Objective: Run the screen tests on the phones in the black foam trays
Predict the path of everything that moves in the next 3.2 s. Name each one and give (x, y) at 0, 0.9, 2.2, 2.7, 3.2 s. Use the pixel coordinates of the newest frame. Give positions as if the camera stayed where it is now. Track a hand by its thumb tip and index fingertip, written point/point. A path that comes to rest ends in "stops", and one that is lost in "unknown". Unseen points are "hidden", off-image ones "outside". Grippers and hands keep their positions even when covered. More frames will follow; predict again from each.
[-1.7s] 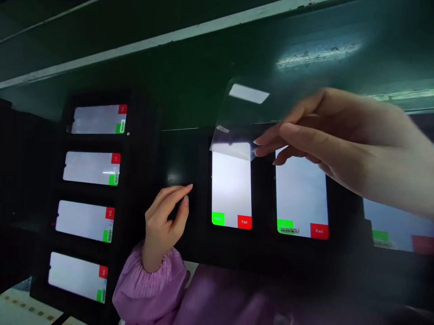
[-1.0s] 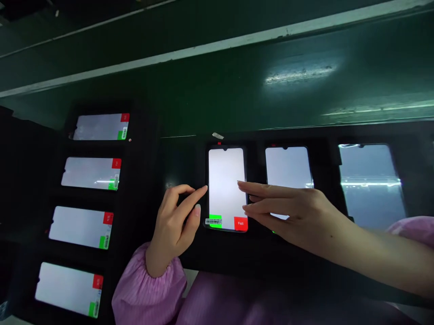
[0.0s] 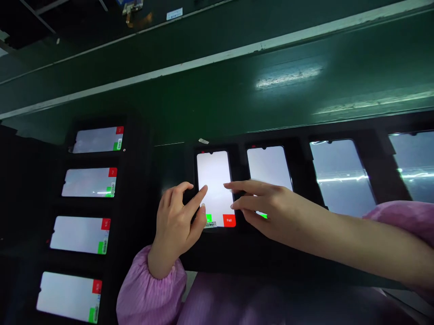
clear screen film with label: (216, 190) (232, 191) stops
left hand: (199, 205)/(206, 188) (194, 236)/(199, 220) (241, 224)/(235, 197) (263, 239)/(274, 222) (216, 248)/(216, 223)
right hand: (251, 201)/(236, 212) outside unknown

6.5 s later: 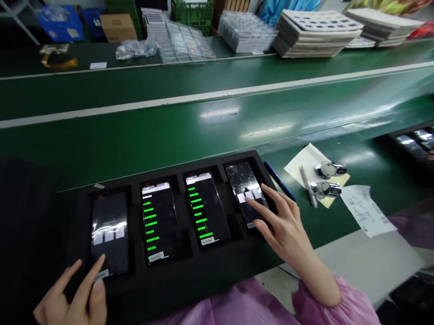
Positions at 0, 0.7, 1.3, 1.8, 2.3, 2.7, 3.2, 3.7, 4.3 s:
left hand: (103, 277)/(101, 257) (109, 261)/(108, 241) (168, 264)/(152, 231) (166, 264)/(157, 236) (164, 263)/(159, 237) (161, 263)/(160, 238) (158, 261)/(159, 239) (165, 256)/(160, 237) (100, 281)/(86, 260)
right hand: (258, 216)/(251, 202) (227, 236)/(217, 223) (225, 232)/(212, 219) (223, 236)/(216, 222) (223, 230)/(217, 221) (231, 227)/(223, 213) (272, 231)/(260, 218) (234, 250)/(222, 233) (197, 255)/(191, 239)

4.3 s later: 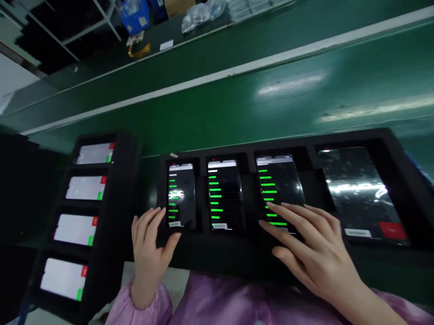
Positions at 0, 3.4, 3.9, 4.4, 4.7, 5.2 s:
black foam tray with four phones: (251, 196) (239, 170) (239, 196) (242, 200) stops
clear screen film with label: (181, 196) hidden (172, 201) stops
left hand: (176, 230)/(167, 211) (159, 153)/(164, 149) (139, 156)/(149, 157) (210, 225)/(206, 209) (208, 232)/(207, 218) (201, 241)/(194, 223)

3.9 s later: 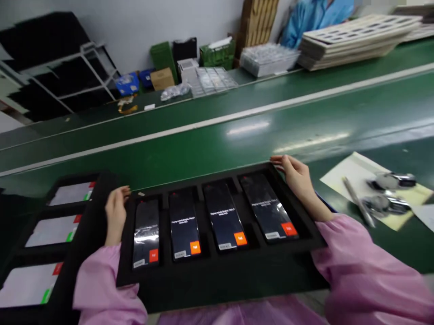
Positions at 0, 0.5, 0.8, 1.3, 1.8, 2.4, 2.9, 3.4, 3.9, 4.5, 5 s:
left hand: (120, 192)/(129, 192) (180, 251)/(175, 234) (177, 258)/(175, 242) (171, 270)/(165, 250) (177, 273)/(170, 250) (181, 280)/(175, 253) (135, 286)/(128, 265) (136, 227)/(138, 213) (177, 209)/(176, 198) (137, 228)/(137, 216) (141, 230)/(142, 217)
right hand: (279, 163)/(271, 163) (297, 243)/(279, 235) (287, 245)/(272, 237) (229, 266)/(223, 252) (233, 256)/(223, 245) (235, 247)/(219, 240) (242, 253)/(223, 241) (265, 191)/(262, 181) (216, 205)/(215, 196) unknown

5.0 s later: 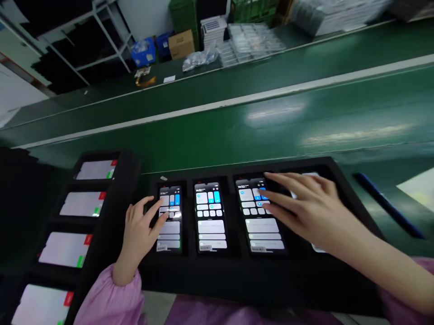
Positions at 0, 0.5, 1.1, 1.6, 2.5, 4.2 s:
black foam tray with four phones: (235, 218) (235, 218) (235, 218) (235, 218) (234, 212) (268, 118)
clear screen film with label: (170, 218) (170, 218) (170, 218) (170, 218) (170, 210) (233, 123)
left hand: (163, 213)/(163, 200) (199, 210)/(200, 197) (196, 210)/(197, 197) (170, 209)/(172, 198) (150, 245)/(134, 224) (351, 270)/(361, 280)
right hand: (271, 203)/(262, 191) (253, 201)/(246, 193) (277, 238)/(262, 220) (284, 220)/(268, 207) (383, 258)/(398, 220) (402, 280)/(386, 281)

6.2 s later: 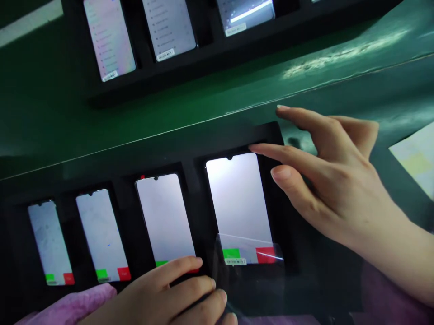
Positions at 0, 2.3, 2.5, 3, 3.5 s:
clear screen film with label: hidden (251, 281) (250, 300) (233, 285) (229, 280)
right hand: (270, 169)/(254, 151) (260, 173)/(254, 149) (259, 169)/(249, 149) (327, 278)/(304, 287) (295, 273)/(285, 292)

